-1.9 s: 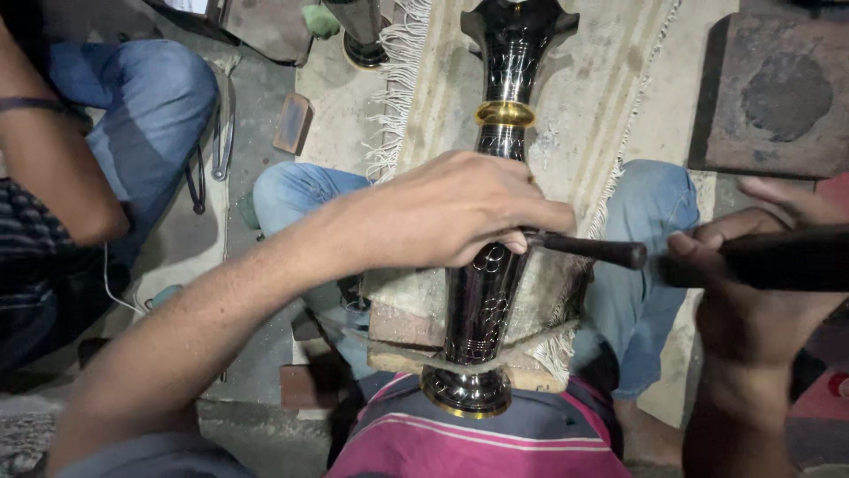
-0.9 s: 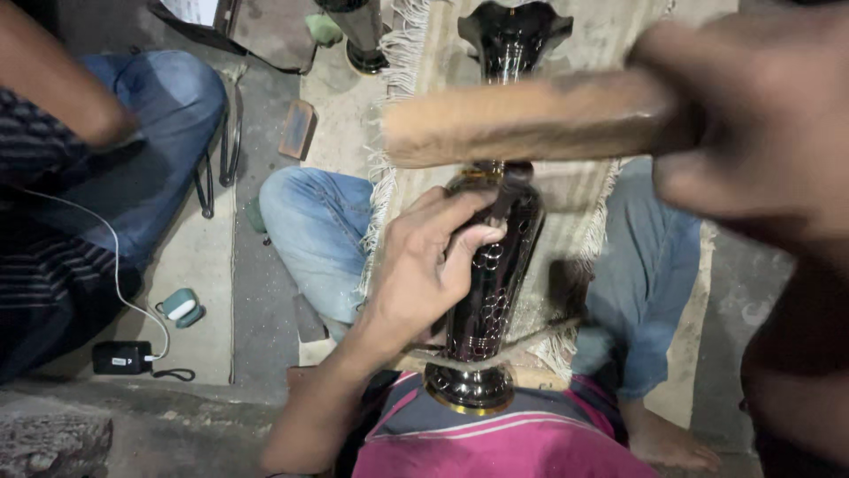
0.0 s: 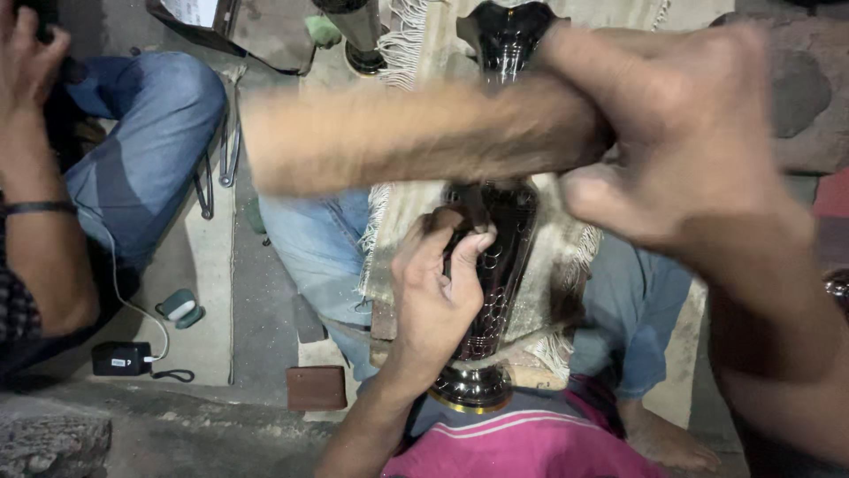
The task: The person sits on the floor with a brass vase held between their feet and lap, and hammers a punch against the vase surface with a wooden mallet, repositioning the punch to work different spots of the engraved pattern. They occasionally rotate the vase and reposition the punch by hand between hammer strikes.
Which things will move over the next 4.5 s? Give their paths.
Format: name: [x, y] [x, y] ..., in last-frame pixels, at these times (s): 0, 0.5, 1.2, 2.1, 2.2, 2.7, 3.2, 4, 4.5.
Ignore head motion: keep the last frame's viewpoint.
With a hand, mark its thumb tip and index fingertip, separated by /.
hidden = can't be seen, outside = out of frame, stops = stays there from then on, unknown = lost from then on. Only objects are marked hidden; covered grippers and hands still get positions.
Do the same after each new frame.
dark metal punch: [475, 210] [477, 225] [405, 86] [455, 176] [452, 175] [501, 168] [578, 189] [567, 275] [498, 181]
wooden stick mallet: [444, 133] [516, 168] [561, 149] [584, 103] [541, 98] [588, 80] [698, 170] [681, 316] [700, 181]
left hand: [478, 235]/[482, 230] [475, 241]/[473, 227] [440, 104]/[426, 86] [488, 201]/[467, 181] [486, 200]/[465, 182] [498, 207]/[490, 177] [525, 223]/[557, 189] [520, 234]/[571, 246] [490, 216]/[487, 178]
right hand: [562, 161]/[546, 80] [629, 175]/[607, 123] [520, 217]/[539, 167] [638, 189]/[649, 81] [664, 165]/[636, 35] [692, 149]/[654, 45] [678, 199]/[733, 173] [668, 267]/[713, 275] [652, 228]/[684, 203]

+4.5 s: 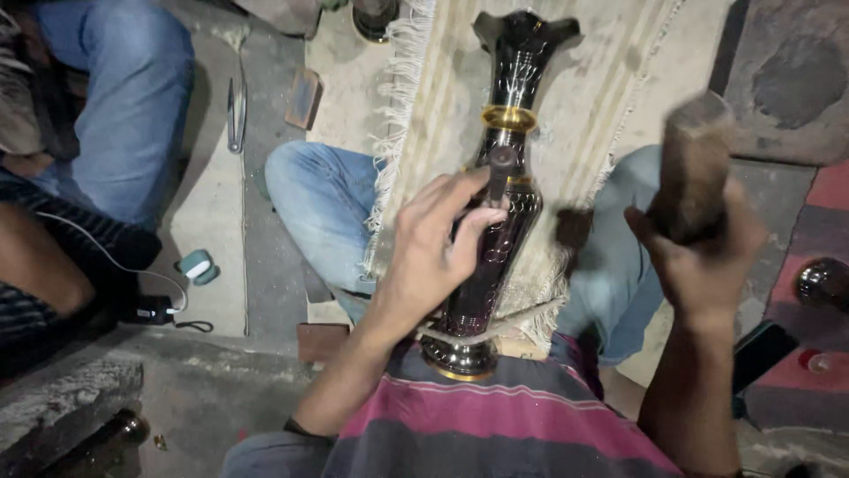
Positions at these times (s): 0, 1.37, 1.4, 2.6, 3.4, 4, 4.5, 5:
dark metal punch: [499, 179] [484, 202] [483, 201] [564, 220] [541, 207] [502, 187] [475, 193] [460, 214]
wooden stick mallet: [692, 179] [575, 134] [589, 119] [791, 240] [688, 232] [610, 99] [584, 67] [503, 157]
left hand: [489, 211]/[489, 176] [484, 214]/[476, 203] [482, 216]/[475, 206] [517, 239]/[545, 214] [511, 226]/[540, 193] [487, 218]/[486, 186] [478, 219]/[474, 203] [481, 224]/[465, 213]
right hand: [643, 220]/[676, 199] [681, 185]/[650, 97] [688, 190]/[654, 98] [670, 228]/[716, 220] [651, 258]/[680, 245] [665, 158]/[659, 76] [627, 175]/[605, 86] [600, 192]/[564, 92]

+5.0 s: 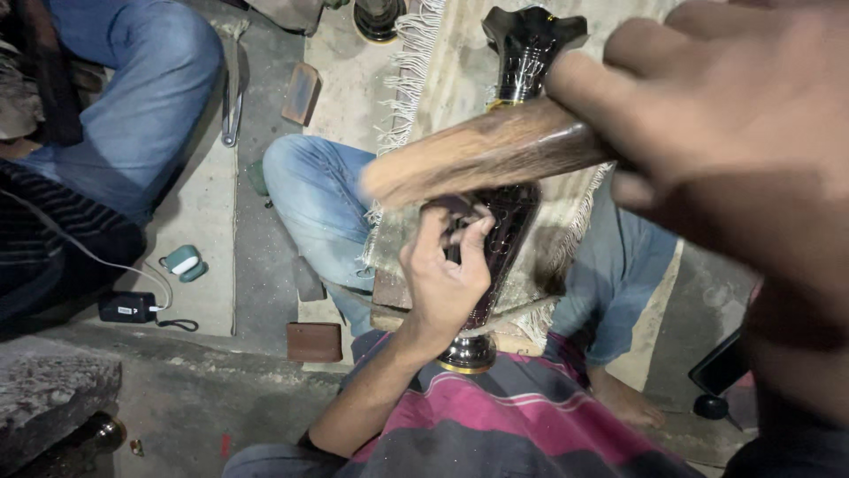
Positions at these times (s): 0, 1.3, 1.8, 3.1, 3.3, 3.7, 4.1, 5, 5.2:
dark metal punch: [462, 208] [566, 249] [548, 269] [478, 201] [463, 213] [459, 217] [475, 215] [544, 221] [556, 248]
wooden stick mallet: [511, 146] [763, 263] [659, 311] [546, 141] [520, 154] [503, 154] [550, 150] [789, 190] [742, 240]
left hand: [482, 219]/[467, 208] [513, 242]/[560, 226] [504, 247]/[539, 244] [479, 218]/[478, 204] [476, 222]/[470, 213] [478, 224]/[470, 219] [480, 224]/[474, 215] [500, 247]/[523, 216] [506, 254]/[532, 238]
right hand: [604, 183]/[573, 83] [668, 237]/[724, 229] [662, 263]/[708, 269] [593, 176]/[599, 97] [619, 174]/[584, 97] [629, 169]/[575, 89] [656, 189]/[638, 114] [654, 201]/[688, 180] [656, 218]/[701, 214]

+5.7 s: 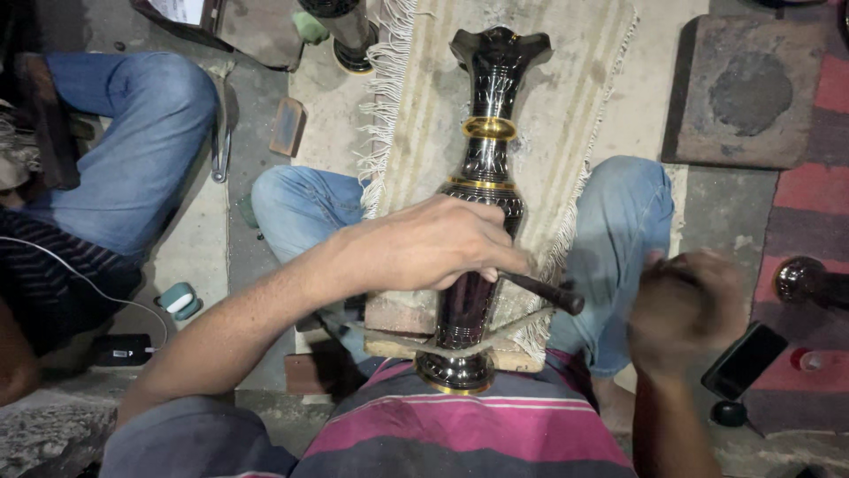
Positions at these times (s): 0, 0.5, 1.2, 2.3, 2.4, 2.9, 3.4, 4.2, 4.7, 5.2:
dark metal punch: [539, 287] [490, 222] [450, 215] [427, 246] [427, 248] [437, 247] [457, 239] [541, 262] [530, 278] [416, 109]
wooden stick mallet: [679, 303] [662, 262] [525, 118] [495, 185] [464, 196] [493, 195] [536, 150] [737, 236] [645, 307] [546, 187]
left hand: [484, 278]/[524, 270] [477, 244]/[490, 221] [458, 240]/[455, 213] [456, 255]/[445, 245] [455, 255]/[445, 245] [453, 254]/[444, 242] [464, 248]/[455, 246] [493, 277]/[523, 255] [469, 259]/[519, 261] [456, 140]/[448, 115]
right hand: [637, 253]/[669, 260] [616, 255]/[646, 248] [578, 198]/[550, 97] [556, 190]/[482, 140] [543, 187]/[472, 139] [551, 184]/[507, 113] [632, 188]/[596, 125] [636, 233]/[673, 225] [608, 259]/[655, 254] [496, 235]/[517, 180]

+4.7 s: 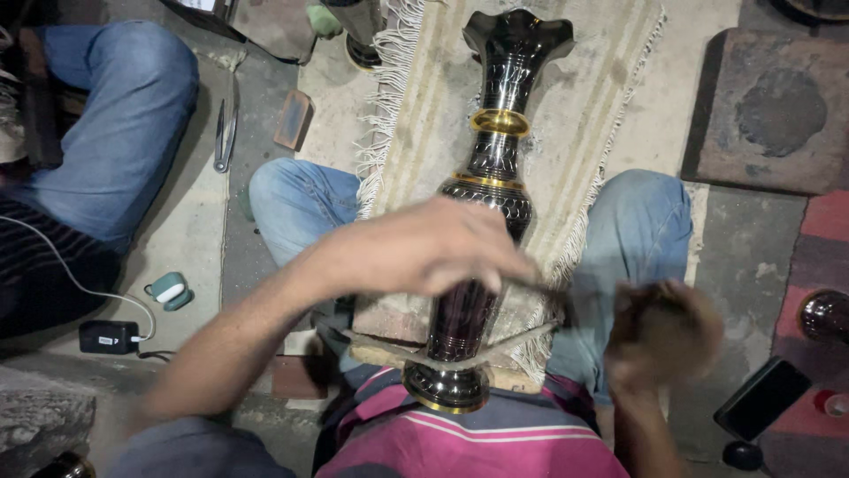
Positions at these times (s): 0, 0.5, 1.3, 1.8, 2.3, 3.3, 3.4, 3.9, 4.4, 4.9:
dark metal punch: [541, 288] [428, 97] [578, 288] [564, 323] [559, 327] [527, 261] [494, 245] [436, 244] [462, 236] [533, 258]
wooden stick mallet: [663, 332] [563, 192] [732, 308] [749, 352] [746, 393] [764, 283] [766, 240] [492, 172] [565, 148] [763, 184]
left hand: [475, 263]/[531, 269] [470, 133]/[462, 106] [500, 272]/[568, 262] [515, 293]/[572, 302] [512, 293]/[558, 304] [473, 277]/[505, 250] [473, 266]/[480, 231] [467, 260]/[451, 248] [469, 263]/[460, 246] [489, 279]/[510, 245]
right hand: [624, 277]/[678, 274] [505, 240]/[532, 183] [611, 315]/[666, 270] [679, 300]/[747, 296] [681, 307]/[733, 305] [693, 282]/[721, 288] [678, 283]/[712, 274] [561, 218]/[512, 90] [684, 191]/[647, 122] [652, 210]/[678, 184]

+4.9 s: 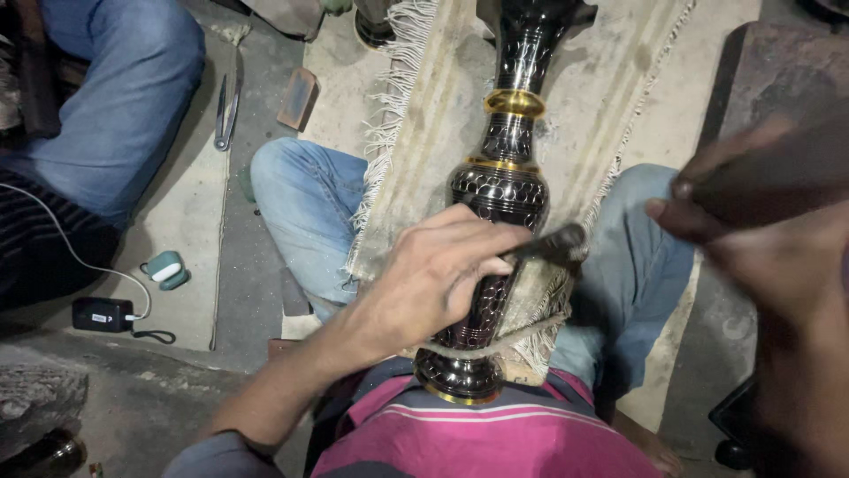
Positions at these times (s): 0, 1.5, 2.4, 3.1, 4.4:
dark metal punch: [544, 246] [581, 285] [570, 247] [529, 237] [475, 230]
wooden stick mallet: [783, 179] [678, 320] [761, 236] [754, 183] [569, 150]
left hand: [498, 265]/[522, 232] [509, 257]/[579, 263] [505, 264]/[538, 242] [492, 264]/[508, 231] [481, 250]/[474, 230]
right hand: [666, 203]/[695, 177] [656, 278]/[710, 277] [678, 251]/[699, 226] [668, 221]/[698, 206] [666, 193]/[642, 134]

